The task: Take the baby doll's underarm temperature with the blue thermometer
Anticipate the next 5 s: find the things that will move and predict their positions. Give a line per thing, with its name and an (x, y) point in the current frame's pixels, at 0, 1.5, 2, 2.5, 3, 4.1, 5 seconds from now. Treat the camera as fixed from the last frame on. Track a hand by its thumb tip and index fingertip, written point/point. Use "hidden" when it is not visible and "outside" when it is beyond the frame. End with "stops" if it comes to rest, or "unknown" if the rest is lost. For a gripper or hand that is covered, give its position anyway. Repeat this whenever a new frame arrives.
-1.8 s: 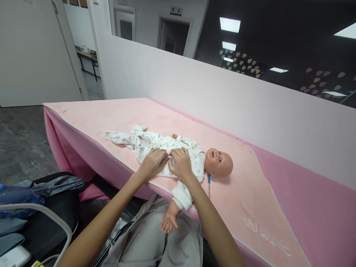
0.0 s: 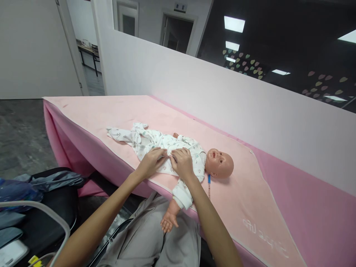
blue-tipped thermometer: (209, 185) (209, 185) (209, 186) (221, 167) (210, 123) (213, 139) hidden
left hand: (167, 157)/(167, 158) (166, 151)/(166, 145) (172, 137)/(174, 130) (184, 137)/(185, 136) (182, 136)/(183, 134) (182, 136)/(183, 134) (196, 146)/(196, 148)
right hand: (171, 156)/(170, 157) (175, 158)/(174, 157) (211, 195)/(213, 200) (243, 156)/(244, 168) (220, 125)/(223, 131) (233, 133)/(233, 145) (204, 155)/(199, 153)

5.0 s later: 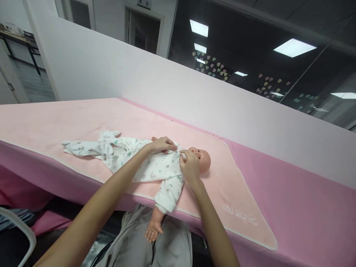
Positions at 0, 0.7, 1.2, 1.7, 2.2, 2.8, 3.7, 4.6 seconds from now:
left hand: (175, 149)/(175, 151) (175, 155)/(176, 156) (176, 153)/(176, 155) (174, 153)/(175, 154) (163, 156)/(165, 158) (165, 155)/(165, 158) (149, 156)/(152, 157) (152, 163)/(153, 159)
right hand: (183, 157)/(178, 156) (177, 160)/(173, 151) (177, 157)/(175, 150) (177, 155)/(174, 150) (178, 159)/(170, 155) (165, 160)/(164, 158) (171, 159)/(166, 158) (170, 158)/(166, 158)

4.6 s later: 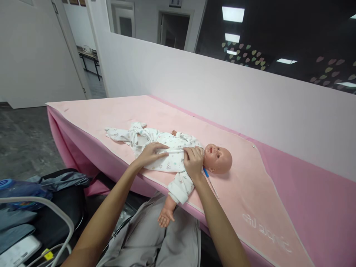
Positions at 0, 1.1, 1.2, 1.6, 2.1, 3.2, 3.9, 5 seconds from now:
blue-tipped thermometer: (210, 181) (210, 181) (210, 181) (209, 181) (213, 149) (208, 123) (194, 135) (210, 128)
left hand: (169, 153)/(170, 149) (170, 149)/(165, 149) (170, 150)/(164, 146) (187, 133)/(187, 135) (196, 140)/(196, 143) (194, 138)/(195, 140) (180, 125)/(188, 127) (187, 132)/(191, 134)
right hand: (187, 151)/(183, 150) (188, 151)/(183, 149) (190, 151)/(184, 148) (215, 187)/(214, 188) (234, 135)/(241, 154) (221, 122)/(228, 129) (207, 124)/(207, 136) (224, 118)/(226, 124)

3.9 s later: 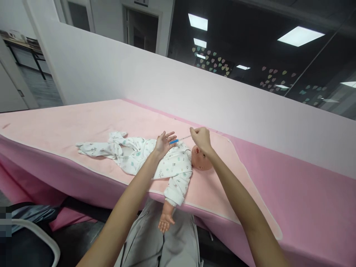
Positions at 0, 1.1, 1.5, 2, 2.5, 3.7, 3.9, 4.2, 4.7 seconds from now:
blue-tipped thermometer: (180, 139) (193, 131) (199, 156) (198, 176) hidden (199, 174) stops
left hand: (166, 132)/(174, 133) (174, 137)/(178, 139) (183, 155)/(185, 154) (182, 149)/(184, 147) (182, 146)/(184, 146) (184, 151)/(186, 151) (184, 150)/(186, 150) (184, 155)/(185, 151) (183, 154)/(184, 150)
right hand: (192, 129)/(193, 140) (205, 122)/(208, 127) (209, 142)/(217, 154) (197, 180)/(198, 179) (184, 151)/(181, 149) (189, 153)/(186, 151) (187, 153)/(184, 151) stops

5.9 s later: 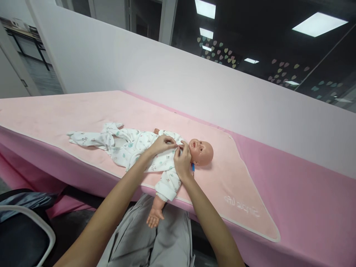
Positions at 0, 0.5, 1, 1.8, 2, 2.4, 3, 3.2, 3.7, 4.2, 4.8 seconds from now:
left hand: (178, 145)/(177, 146) (176, 150)/(178, 147) (176, 148)/(177, 146) (175, 148)/(178, 147) (175, 147)/(177, 148) (176, 146)/(178, 146) (177, 146)/(179, 145) (176, 145)/(180, 145) (164, 148)/(167, 147) (162, 150)/(167, 148) (160, 150)/(165, 148)
right hand: (180, 148)/(179, 142) (179, 153)/(178, 143) (179, 149)/(177, 144) (181, 149)/(177, 147) (180, 149)/(177, 146) (180, 148)/(179, 145) (181, 148)/(179, 146) (180, 148)/(176, 144) (169, 148)/(167, 144) (167, 148)/(167, 148) (167, 148)/(167, 148)

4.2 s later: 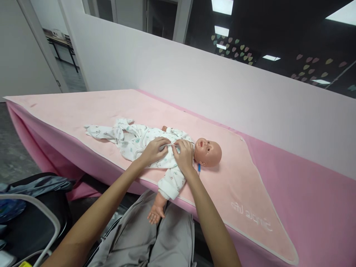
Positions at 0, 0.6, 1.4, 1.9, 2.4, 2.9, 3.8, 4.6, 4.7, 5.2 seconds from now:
left hand: (167, 147)/(172, 145) (165, 147)/(171, 145) (166, 146)/(170, 142) (166, 146)/(169, 144) (167, 148)/(170, 148) (169, 148)/(170, 148) (154, 154)/(156, 145) (154, 150)/(157, 148) stops
right hand: (173, 145)/(173, 146) (173, 145)/(173, 145) (173, 146)/(173, 146) (172, 146)/(173, 147) (174, 147)/(174, 147) (174, 147)/(174, 148) (166, 149)/(162, 145) (157, 148)/(157, 149) stops

